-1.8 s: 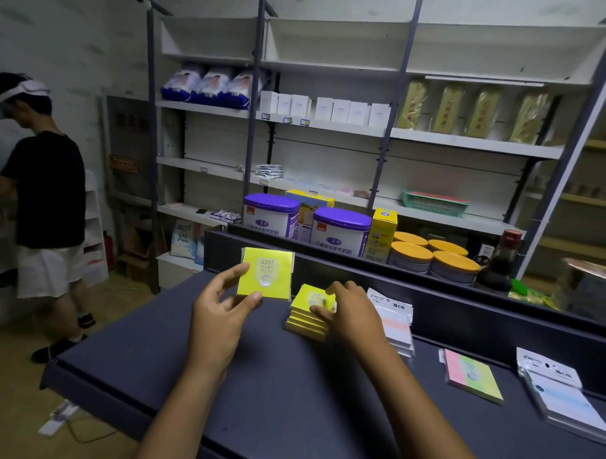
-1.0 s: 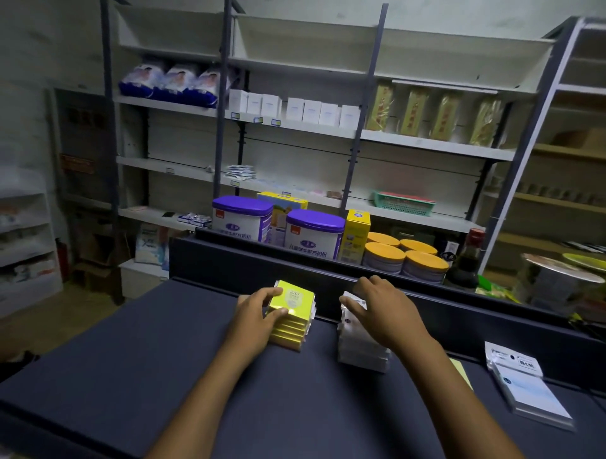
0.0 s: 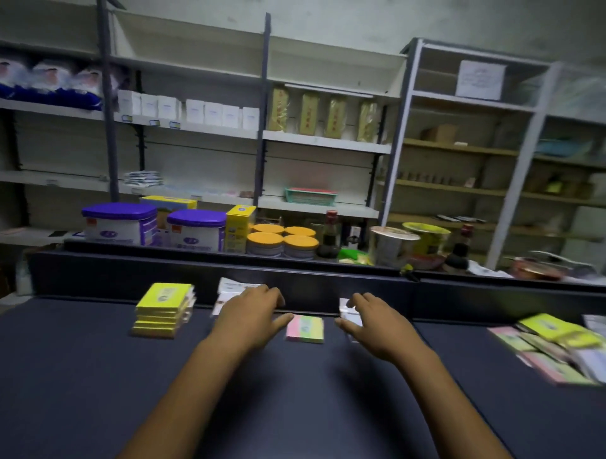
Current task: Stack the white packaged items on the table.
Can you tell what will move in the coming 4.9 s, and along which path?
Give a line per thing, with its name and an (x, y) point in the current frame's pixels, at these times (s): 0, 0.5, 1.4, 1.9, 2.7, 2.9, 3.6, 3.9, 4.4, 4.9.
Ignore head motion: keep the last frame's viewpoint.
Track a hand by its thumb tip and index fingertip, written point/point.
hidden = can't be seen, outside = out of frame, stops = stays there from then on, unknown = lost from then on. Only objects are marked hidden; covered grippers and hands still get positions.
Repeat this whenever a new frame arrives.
pink, green and yellow sticky note pack: (512, 338) (512, 338) (512, 338) (512, 338) (511, 320) (514, 302) (503, 294) (502, 291) (499, 294) (466, 326)
pink, green and yellow sticky note pack: (546, 346) (546, 346) (546, 346) (546, 346) (546, 346) (546, 346) (560, 351) (562, 336) (558, 319) (541, 322)
left hand: (294, 309)/(285, 296) (510, 371)/(485, 351) (551, 335)/(537, 326) (515, 330)/(496, 320) (506, 317)/(498, 306) (508, 302)/(498, 290) (500, 297)/(483, 289) (500, 294)/(482, 288) (503, 301)/(482, 288) (470, 335)/(451, 325)
right hand: (336, 315)/(347, 300) (568, 391)/(571, 367) outside (573, 327)/(572, 320) (546, 308)/(542, 302) (551, 320)/(544, 311) (566, 360)/(550, 332) (555, 332)/(557, 316) (563, 319)/(557, 303) (550, 325)/(549, 321)

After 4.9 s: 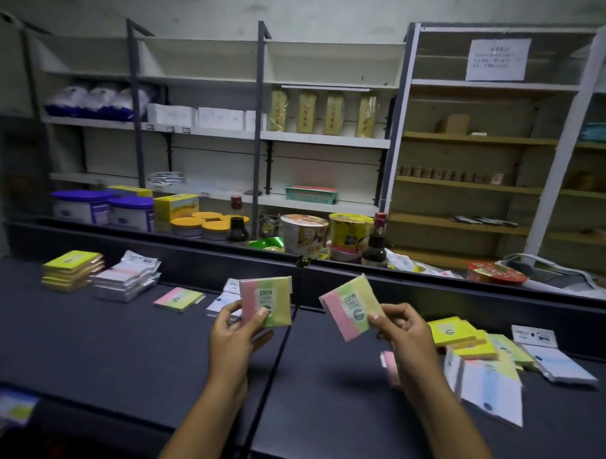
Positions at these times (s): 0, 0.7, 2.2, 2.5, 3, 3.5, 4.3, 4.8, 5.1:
pink, green and yellow sticky note pack: (265, 302) (92, 306) (147, 243) (149, 245) (167, 262) (185, 288) (191, 289) stops
pink, green and yellow sticky note pack: (353, 308) (183, 301) (157, 277) (155, 286) (154, 287) hidden hidden hidden hidden
left hand: (264, 311)/(253, 300) (77, 316)/(62, 304) (138, 246)/(130, 229) (137, 247)/(131, 230) (154, 263)/(152, 244) (171, 280)/(176, 268) (182, 280)/(184, 276) (302, 333)/(303, 318) (387, 389)/(384, 364)
right hand: (369, 314)/(375, 310) (209, 317)/(218, 285) (174, 285)/(185, 269) (171, 292)/(188, 285) (203, 282)/(219, 277) (202, 277)/(218, 277) (223, 294)/(239, 289) (354, 361)/(378, 358) (463, 424)/(488, 415)

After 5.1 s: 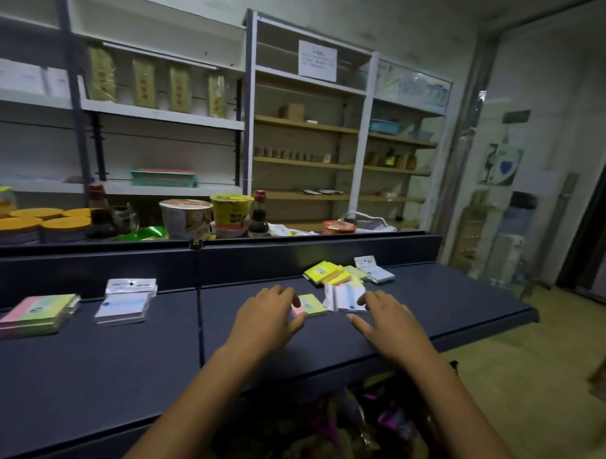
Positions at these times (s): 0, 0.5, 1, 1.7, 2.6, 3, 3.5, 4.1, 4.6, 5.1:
yellow sticky note pack: (321, 272) (321, 272) (321, 272) (317, 274) (309, 270) (298, 238) (297, 240) (295, 247) (278, 281) (153, 375)
yellow sticky note pack: hidden (333, 272) (333, 272) (333, 272) (333, 272) (326, 271) (331, 273) (336, 251) (334, 272) (278, 326)
left hand: (308, 307)/(300, 295) (331, 289)/(322, 284) (323, 263)/(316, 262) (320, 271)/(304, 268) (311, 267)/(304, 267) (302, 241)/(300, 237) (300, 241)/(296, 238) (301, 251)/(294, 248) (286, 288)/(264, 282) (151, 412)/(139, 392)
right hand: (349, 311)/(359, 303) (364, 292)/(370, 284) (352, 263)/(357, 258) (336, 250)/(337, 248) (339, 250)/(341, 249) (330, 267)/(327, 255) (332, 277)/(328, 254) (341, 251)/(345, 237) (345, 283)/(349, 259) (293, 339)/(302, 300)

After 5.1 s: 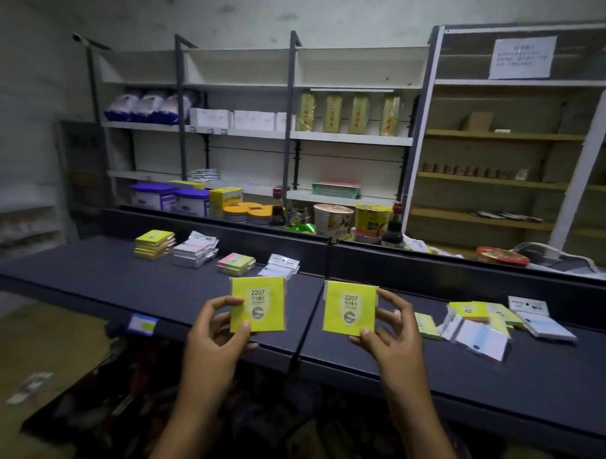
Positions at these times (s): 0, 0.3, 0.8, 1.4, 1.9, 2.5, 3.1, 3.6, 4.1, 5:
yellow sticky note pack: (258, 304) (183, 306) (140, 254) (96, 223) (105, 209) (117, 208) (113, 211) (133, 214) (146, 224) (147, 227)
yellow sticky note pack: (349, 309) (281, 307) (215, 251) (156, 222) (140, 212) (138, 211) (140, 228) (140, 228) hidden hidden
left hand: (248, 321)/(244, 305) (176, 330)/(170, 304) (135, 274)/(127, 252) (93, 240)/(84, 220) (102, 221)/(97, 205) (114, 219)/(109, 205) (111, 221)/(105, 208) (129, 223)/(128, 210) (141, 227)/(144, 218) (166, 232)/(169, 228)
right hand: (363, 327)/(375, 294) (298, 326)/(302, 298) (230, 270)/(232, 246) (171, 238)/(174, 217) (153, 226)/(161, 208) (149, 223)/(157, 209) (148, 235)/(158, 226) (170, 227)/(183, 223) (175, 229)/(187, 229) (201, 243)/(215, 239)

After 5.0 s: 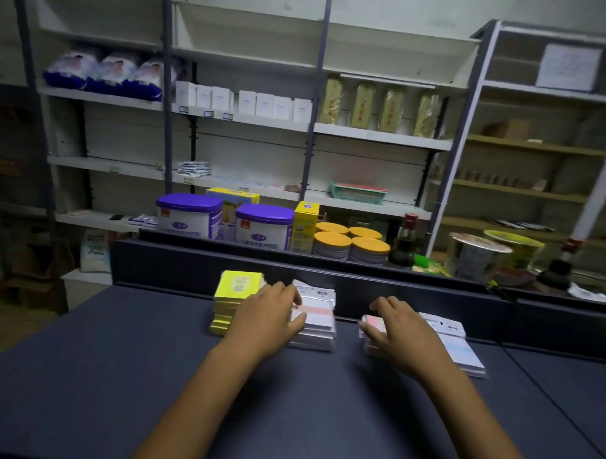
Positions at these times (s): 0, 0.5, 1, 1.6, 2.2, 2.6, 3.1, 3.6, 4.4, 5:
left hand: (308, 306)/(302, 294) (505, 391)/(477, 359) outside outside outside outside outside outside outside outside
right hand: (359, 318)/(369, 305) (578, 414)/(583, 384) outside outside outside outside outside outside outside outside

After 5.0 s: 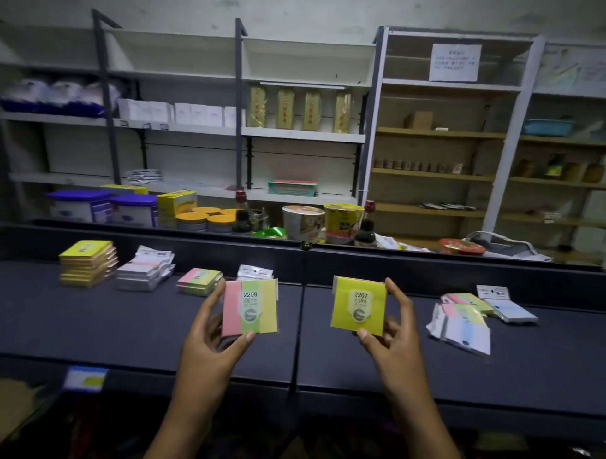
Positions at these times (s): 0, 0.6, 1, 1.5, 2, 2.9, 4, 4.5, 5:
pink, green and yellow sticky note pack: (250, 307) (135, 302) (155, 272) (194, 268) (201, 274) (196, 273) stops
yellow sticky note pack: (359, 306) (249, 291) (236, 266) (237, 255) (232, 259) (114, 235) (78, 244) stops
left hand: (254, 336)/(229, 281) (139, 331)/(107, 278) (157, 292)/(136, 251) (189, 280)/(186, 250) (195, 277)/(195, 261) (65, 247)/(63, 235) (21, 255)/(21, 245) (88, 257)/(89, 247) (197, 296)/(202, 278)
right hand: (359, 330)/(383, 279) (245, 313)/(265, 263) (232, 285)/(247, 243) (231, 271)/(246, 234) (224, 276)/(242, 239) (109, 251)/(125, 215) (72, 251)/(96, 234) (138, 260)/(161, 250) (247, 304)/(279, 295)

